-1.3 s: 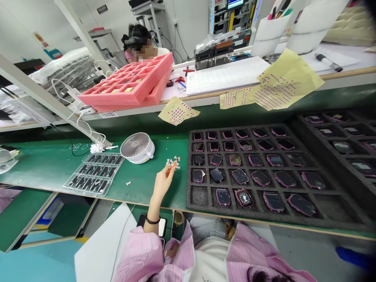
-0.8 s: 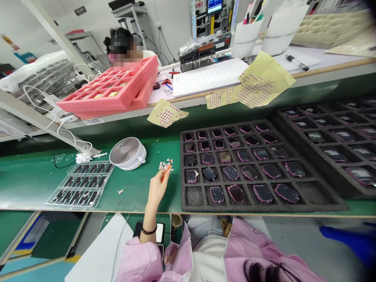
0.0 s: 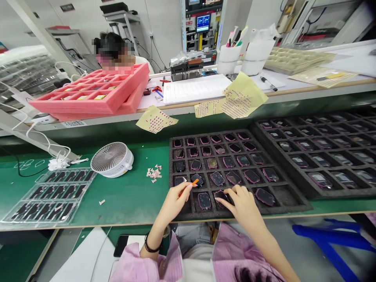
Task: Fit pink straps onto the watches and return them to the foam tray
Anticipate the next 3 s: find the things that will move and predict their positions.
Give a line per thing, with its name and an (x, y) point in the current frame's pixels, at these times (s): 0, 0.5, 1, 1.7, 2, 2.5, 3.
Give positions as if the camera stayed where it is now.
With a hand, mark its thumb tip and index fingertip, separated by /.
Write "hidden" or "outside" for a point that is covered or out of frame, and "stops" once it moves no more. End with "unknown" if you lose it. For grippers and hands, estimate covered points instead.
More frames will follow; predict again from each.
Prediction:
small orange tool: (194, 183) (213, 187) (218, 189) (217, 185) (219, 189) (219, 187) (178, 176)
pink-rimmed watch case: (222, 198) (226, 187) (224, 186) (223, 188) (225, 188) (224, 186) (234, 191)
left hand: (192, 186)/(197, 188) (209, 189)/(213, 198) (215, 190)/(215, 204) (216, 186)/(213, 197) (217, 190)/(214, 200) (216, 187)/(215, 198) (185, 177)/(182, 186)
right hand: (218, 199)/(223, 197) (226, 181)/(222, 178) (220, 175)/(220, 180) (221, 177)/(219, 183) (223, 176)/(222, 184) (220, 175)/(220, 183) (230, 184)/(229, 184)

